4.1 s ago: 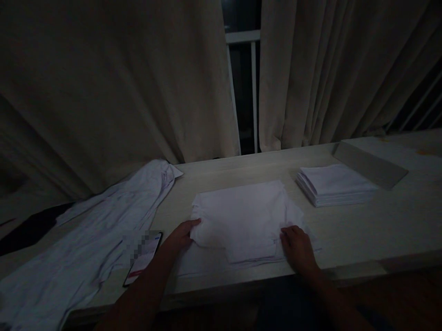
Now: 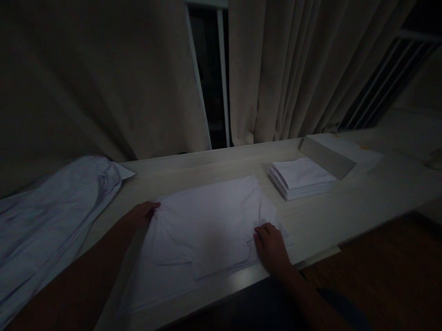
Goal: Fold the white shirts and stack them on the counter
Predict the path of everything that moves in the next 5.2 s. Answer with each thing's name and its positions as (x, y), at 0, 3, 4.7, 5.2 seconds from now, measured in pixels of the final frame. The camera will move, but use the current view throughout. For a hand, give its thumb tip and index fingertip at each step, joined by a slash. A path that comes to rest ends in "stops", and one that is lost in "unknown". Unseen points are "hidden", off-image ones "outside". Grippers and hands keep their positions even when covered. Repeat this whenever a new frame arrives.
left hand: (162, 201)/(161, 203) (173, 225)/(170, 212) (279, 231)/(274, 210) unknown
right hand: (258, 235)/(256, 231) (265, 208)/(268, 200) (252, 181)/(257, 180) unknown

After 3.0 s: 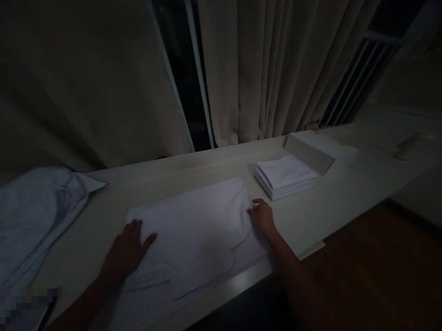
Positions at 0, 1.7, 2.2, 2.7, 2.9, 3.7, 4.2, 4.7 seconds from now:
white shirt being folded: (193, 241) (186, 249) (187, 249) (187, 249) (187, 250) (188, 247) (192, 250) (191, 270)
left hand: (151, 240)/(148, 225) (264, 235)/(259, 213) unknown
right hand: (250, 211)/(253, 202) (237, 183)/(242, 182) unknown

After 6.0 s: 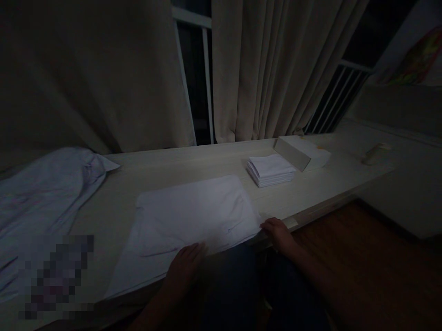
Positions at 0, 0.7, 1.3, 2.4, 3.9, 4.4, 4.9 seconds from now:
white shirt being folded: (189, 226) (188, 225) (195, 228) (198, 230) (195, 205) (195, 210) (192, 213)
left hand: (195, 262)/(208, 249) (194, 262)/(207, 249) (196, 267)/(207, 255) (95, 301)/(133, 266) (145, 215)/(148, 218) unknown
right hand: (268, 230)/(261, 225) (263, 225)/(268, 221) (266, 229)/(260, 217) (259, 231)/(251, 223) (245, 190)/(246, 190) (241, 182)/(243, 186) (241, 185)/(245, 188)

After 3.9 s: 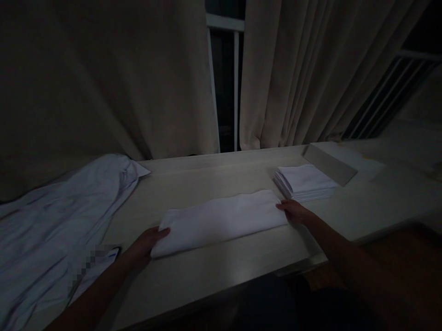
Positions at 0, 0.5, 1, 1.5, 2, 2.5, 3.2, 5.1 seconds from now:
right hand: (276, 206)/(278, 206) (271, 195)/(273, 200) (271, 198)/(274, 202) (230, 211)/(229, 202) (229, 213)/(230, 200) (253, 204)/(255, 193) (239, 206)/(239, 193) (265, 218)/(261, 210)

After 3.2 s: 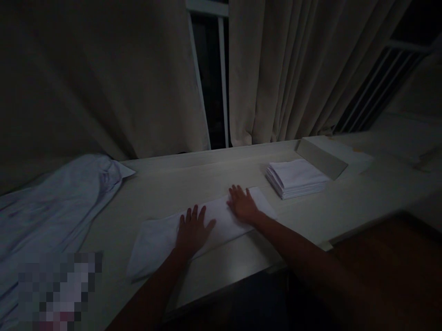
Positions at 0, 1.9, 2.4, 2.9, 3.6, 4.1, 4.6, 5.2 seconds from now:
left hand: (212, 222)/(205, 207) (226, 238)/(226, 237) unknown
right hand: (228, 205)/(229, 191) (256, 216)/(252, 208) (255, 216)/(251, 208) (255, 216)/(251, 208) (256, 217)/(252, 209) (256, 217)/(252, 209) (255, 217)/(252, 209) (262, 220)/(260, 220)

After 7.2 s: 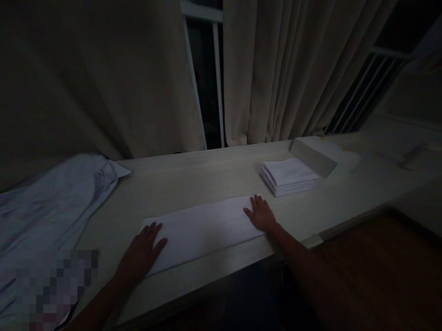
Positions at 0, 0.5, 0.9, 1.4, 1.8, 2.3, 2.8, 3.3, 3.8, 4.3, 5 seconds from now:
left hand: (164, 241)/(162, 225) (163, 285)/(163, 252) (160, 297)/(156, 262) (163, 293)/(159, 255) (174, 257)/(165, 248) (162, 278)/(153, 257) (164, 273)/(153, 251) (170, 272)/(144, 258) (159, 274)/(150, 267) (156, 261)/(157, 242) (155, 259)/(147, 240)
right hand: (246, 210)/(251, 198) (263, 241)/(261, 221) (266, 248)/(265, 224) (263, 237)/(262, 218) (257, 218)/(258, 216) (121, 296)/(125, 270) (122, 274)/(130, 253) (128, 245)/(139, 227) (128, 245)/(139, 227) (142, 256)/(146, 237) (223, 260)/(224, 237)

